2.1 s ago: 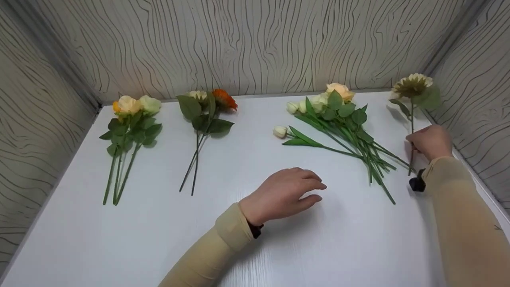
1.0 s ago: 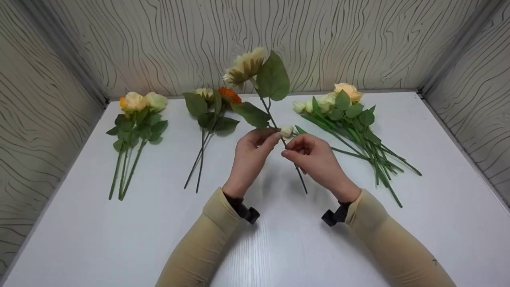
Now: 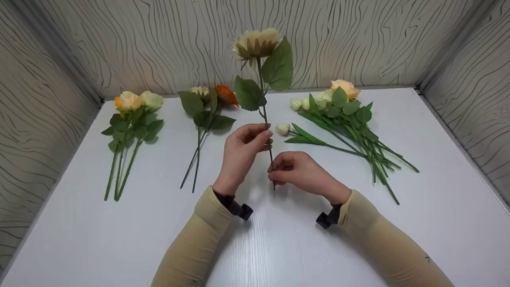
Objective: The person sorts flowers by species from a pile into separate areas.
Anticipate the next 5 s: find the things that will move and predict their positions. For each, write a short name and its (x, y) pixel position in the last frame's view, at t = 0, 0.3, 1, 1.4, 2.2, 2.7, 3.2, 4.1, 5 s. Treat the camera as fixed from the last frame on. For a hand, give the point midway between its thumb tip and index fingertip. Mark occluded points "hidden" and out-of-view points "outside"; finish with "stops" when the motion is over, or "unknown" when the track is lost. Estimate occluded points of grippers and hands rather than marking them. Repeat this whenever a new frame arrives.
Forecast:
cream sunflower: (263, 97) (259, 97) (202, 106) stops
peach rose: (351, 112) (351, 112) (351, 112) (351, 112) (351, 112) (351, 112) (354, 115) (358, 98) (283, 110)
left hand: (275, 136) (270, 134) (206, 138) (209, 143) (230, 133) (302, 167) (314, 179) (306, 165) (290, 145)
right hand: (276, 182) (274, 181) (278, 172) (278, 172) (298, 159) (360, 143) (374, 157) (363, 136) (289, 174)

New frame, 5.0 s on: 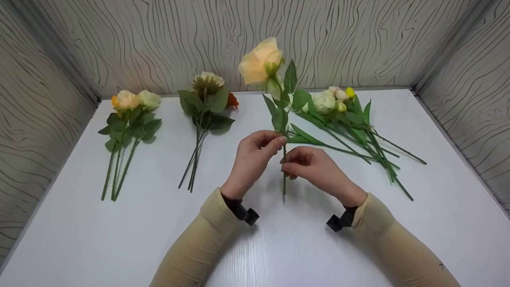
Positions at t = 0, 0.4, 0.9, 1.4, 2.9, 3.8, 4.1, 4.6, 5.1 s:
peach rose: (283, 110) (274, 104) (272, 103) (176, 90) (131, 129) stops
small blush-white tulip: (319, 143) (319, 143) (319, 143) (319, 143) (319, 143) (319, 143) (321, 146) (315, 136) (294, 119)
left hand: (289, 145) (284, 140) (280, 141) (183, 125) (155, 134) (308, 168) (307, 169) (306, 169) (294, 149)
right hand: (288, 174) (282, 186) (282, 185) (285, 175) (303, 163) (369, 163) (366, 163) (357, 162) (319, 163)

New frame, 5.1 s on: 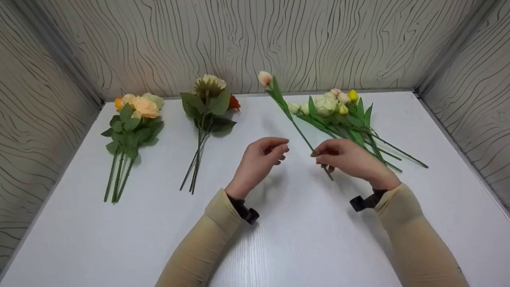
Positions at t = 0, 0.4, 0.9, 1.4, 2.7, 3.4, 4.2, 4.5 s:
small blush-white tulip: (292, 121) (270, 127) (271, 123) (272, 130) (263, 138) (252, 134) stops
left hand: (295, 151) (282, 140) (280, 138) (278, 143) (262, 147) (275, 139) (302, 179) (302, 181)
right hand: (320, 165) (296, 179) (291, 188) (294, 179) (317, 154) (372, 127) (358, 156) (359, 156)

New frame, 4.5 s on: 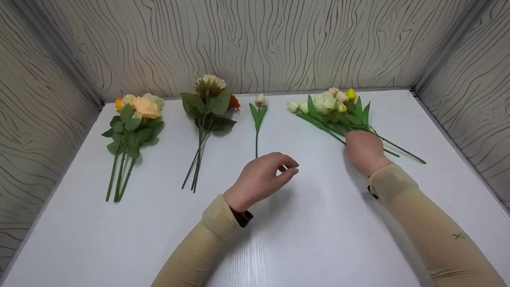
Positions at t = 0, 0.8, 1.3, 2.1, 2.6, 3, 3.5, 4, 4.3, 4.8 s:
white tulip: (328, 132) (313, 108) (270, 118) (272, 111) (272, 109) (290, 122) (282, 114) (264, 132) stops
left hand: (303, 178) (297, 163) (285, 141) (283, 144) (285, 148) (296, 161) (279, 152) (266, 142) (266, 145) (270, 148)
right hand: (358, 153) (333, 146) (292, 170) (282, 183) (294, 167) (296, 141) (290, 128) (274, 140) stops

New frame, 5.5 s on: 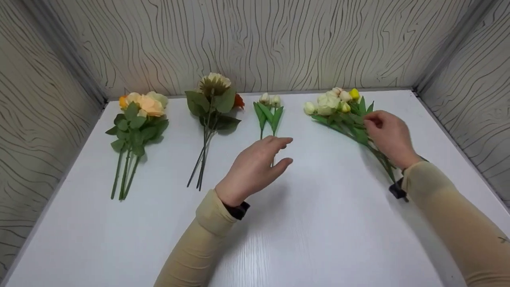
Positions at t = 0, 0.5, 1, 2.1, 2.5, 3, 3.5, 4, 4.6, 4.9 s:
pale green rose: (356, 122) (359, 122) (362, 103) (262, 97) (273, 97) (230, 93) (125, 125) (129, 136) stops
left hand: (298, 158) (307, 173) (305, 169) (278, 133) (281, 137) (235, 129) (138, 148) (133, 156) stops
right hand: (368, 128) (404, 154) (397, 143) (282, 178) (282, 182) (283, 175) (285, 174) (287, 172) stops

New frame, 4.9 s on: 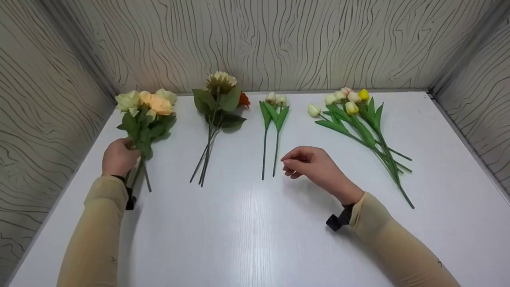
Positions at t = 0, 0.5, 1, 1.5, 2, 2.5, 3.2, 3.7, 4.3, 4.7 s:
white tulip with pink base: (375, 130) (375, 130) (375, 130) (375, 130) (375, 130) (375, 130) (375, 132) (371, 106) (280, 113) (278, 109)
left hand: (142, 154) (144, 153) (141, 152) (134, 150) (172, 126) (308, 166) (337, 185) (320, 157) (298, 131) (294, 130)
right hand: (290, 170) (290, 170) (289, 170) (290, 170) (295, 165) (363, 141) (393, 158) (379, 139) (299, 160) (292, 169)

